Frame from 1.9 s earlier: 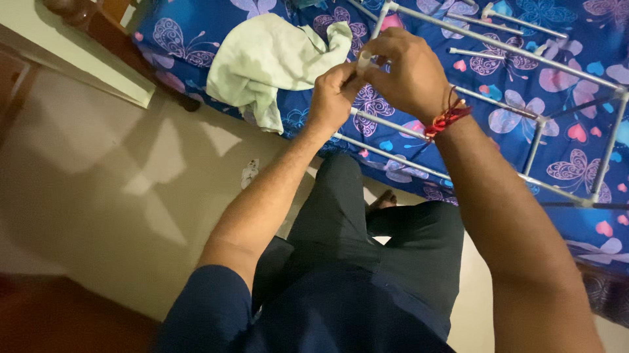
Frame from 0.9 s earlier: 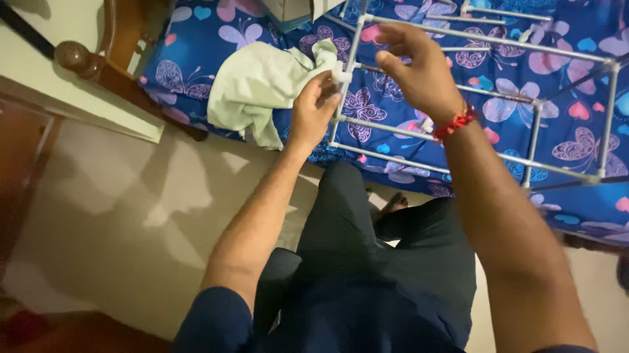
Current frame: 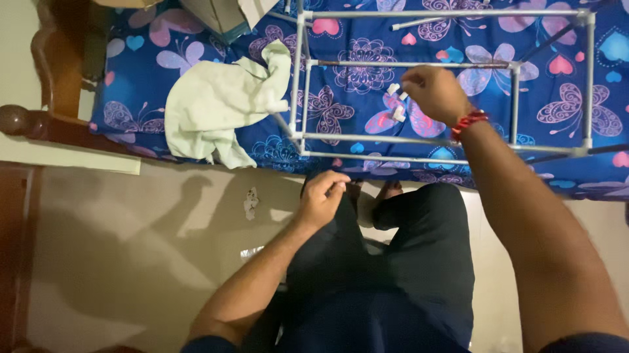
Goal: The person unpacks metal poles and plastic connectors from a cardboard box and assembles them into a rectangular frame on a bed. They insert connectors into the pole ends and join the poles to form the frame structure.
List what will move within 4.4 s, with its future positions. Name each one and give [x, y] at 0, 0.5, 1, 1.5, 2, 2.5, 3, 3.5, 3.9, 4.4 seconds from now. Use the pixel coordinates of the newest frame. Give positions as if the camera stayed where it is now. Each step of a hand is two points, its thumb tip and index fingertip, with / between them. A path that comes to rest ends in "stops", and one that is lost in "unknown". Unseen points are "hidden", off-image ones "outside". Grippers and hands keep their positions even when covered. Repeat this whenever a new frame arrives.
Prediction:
pale green cloth: [221, 106] [221, 106] [221, 106] [239, 97] [242, 150] [288, 185] [333, 192] [359, 193] [364, 203] [366, 198]
white plastic connector: [399, 114] [399, 102] [388, 72] [382, 157] [306, 179] [288, 210] [360, 212] [401, 195] [388, 197] [366, 187]
left hand: [342, 182]/[346, 179] [360, 187]/[363, 184] [316, 174]/[319, 170] [222, 121]/[206, 107] [217, 167]/[225, 162] [292, 183]/[289, 164] [322, 184]/[322, 166] [341, 181]/[335, 157] [346, 175]/[343, 156] [344, 178]/[339, 168]
right hand: [408, 85]/[407, 80] [406, 116]/[400, 114] [403, 94]/[399, 92] [407, 173]/[403, 162] [328, 186]/[320, 168] [308, 195]/[302, 171] [341, 194]/[343, 178] [359, 186]/[368, 168] [359, 198]/[357, 173] [358, 190]/[364, 154]

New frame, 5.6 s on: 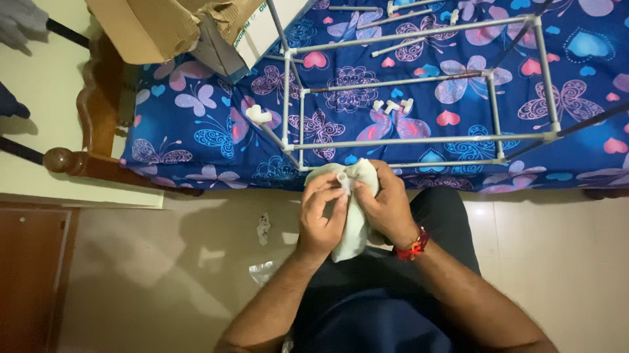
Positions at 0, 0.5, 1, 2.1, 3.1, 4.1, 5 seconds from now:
pale green cloth: [352, 208] [358, 214] [353, 208] [363, 222] [325, 200] [264, 199] [241, 97]
white plastic connector: [342, 182] [348, 181] [336, 178] [334, 177] [309, 202] [288, 210] [319, 175]
left hand: [345, 196]/[340, 190] [354, 195]/[340, 170] [338, 187]/[328, 163] [335, 186]/[323, 163] [307, 214]/[293, 178] [196, 216]/[205, 193] [231, 155]/[231, 148]
right hand: [357, 183]/[358, 166] [360, 181]/[361, 168] [355, 185]/[360, 167] [353, 195]/[353, 178] [323, 196]/[317, 176] [293, 215]/[293, 203] [321, 185]/[329, 178]

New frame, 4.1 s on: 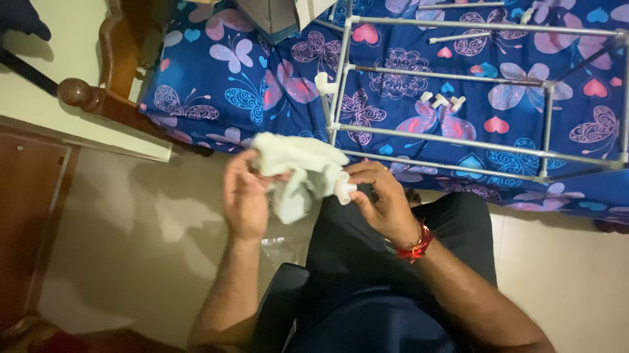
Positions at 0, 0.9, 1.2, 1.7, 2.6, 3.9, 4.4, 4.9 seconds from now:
pale green cloth: [297, 169] [293, 61] stops
white plastic connector: [344, 187] [382, 157] [401, 157] [452, 164] [437, 167] [501, 168] outside outside
left hand: [249, 175]/[257, 151] [294, 115]/[294, 107] [398, 166]/[399, 147] [447, 160]/[453, 149] [431, 162]/[434, 153] [489, 161]/[495, 156] [626, 183]/outside outside
right hand: [347, 194]/[352, 181] [382, 167]/[393, 162] [401, 167]/[415, 161] [447, 177]/[463, 152] [431, 182]/[447, 169] [504, 184]/[514, 171] outside outside

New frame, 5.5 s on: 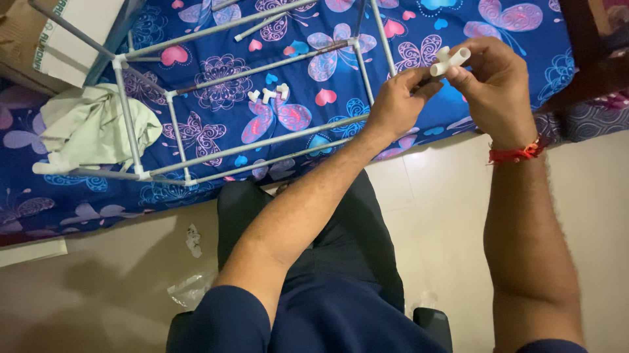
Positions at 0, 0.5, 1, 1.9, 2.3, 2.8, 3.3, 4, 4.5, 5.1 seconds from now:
pale green cloth: [98, 127] [98, 127] [98, 127] [98, 127] [98, 127] [98, 127] [98, 127] [98, 127] [94, 142] [64, 286]
white plastic connector: [449, 62] [446, 63] [439, 65] [437, 70] [424, 74] stops
white plastic connector: [283, 90] [283, 90] [283, 90] [283, 90] [283, 90] [283, 90] [283, 90] [288, 96] [270, 79] [165, 208]
left hand: [438, 87]/[438, 74] [437, 88]/[437, 77] [441, 85]/[435, 80] [434, 89]/[433, 81] [402, 130]/[393, 94] [274, 196]/[278, 186] [248, 210]/[252, 202] [95, 170]/[83, 167] [80, 170]/[77, 170] [22, 260]/[13, 249]
right hand: [449, 69]/[456, 56] [444, 70]/[452, 58] [436, 77]/[445, 62] [443, 75]/[446, 66] [489, 95]/[507, 63] [304, 135]/[299, 129] [284, 98]/[286, 90] [283, 90]/[296, 88] [276, 75]/[277, 79] [178, 199]/[174, 189]

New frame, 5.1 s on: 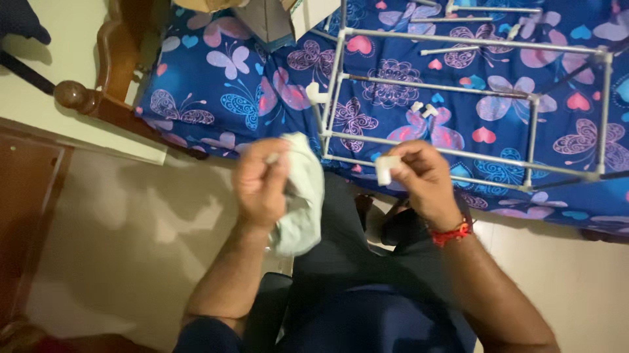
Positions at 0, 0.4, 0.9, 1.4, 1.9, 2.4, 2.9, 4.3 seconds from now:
pale green cloth: [300, 194] [357, 243] [359, 227] [366, 207] [369, 204] [378, 196] [377, 196] [380, 225]
white plastic connector: [387, 169] [374, 189] [359, 176] [355, 174] [361, 169] hidden hidden hidden
left hand: [283, 158]/[285, 146] [380, 200]/[374, 176] [360, 180]/[365, 173] [358, 175]/[359, 163] [363, 176]/[367, 166] [371, 177]/[377, 162] [376, 189]/[374, 171] [364, 186]/[364, 184]
right hand: [395, 166]/[396, 156] [381, 188]/[384, 180] [380, 195]/[381, 165] [379, 181]/[371, 163] [372, 174]/[365, 155] [392, 170]/[386, 148] [385, 165]/[381, 160] [457, 217]/[440, 214]

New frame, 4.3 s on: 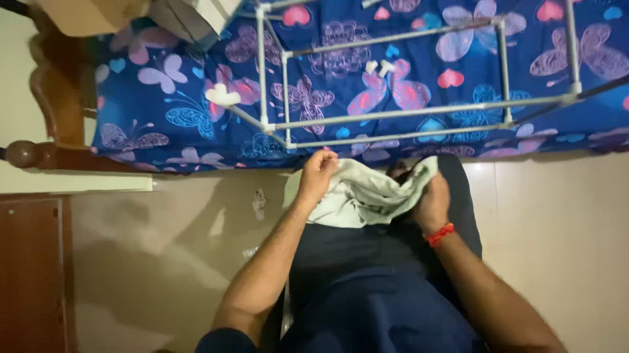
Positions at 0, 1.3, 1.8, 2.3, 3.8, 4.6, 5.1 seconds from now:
pale green cloth: [362, 194] [387, 163] [377, 172] [375, 179] [487, 26] [491, 15] [425, 60]
left hand: [335, 158]/[336, 157] [352, 159]/[360, 147] [342, 175]/[345, 164] [345, 187]/[350, 174] [304, 177]/[309, 169] [321, 204]/[309, 209] [323, 201]/[312, 207]
right hand: [434, 165]/[417, 167] [408, 176]/[400, 156] [390, 189]/[390, 173] [389, 192]/[386, 179] outside outside [424, 35]/[424, 12]

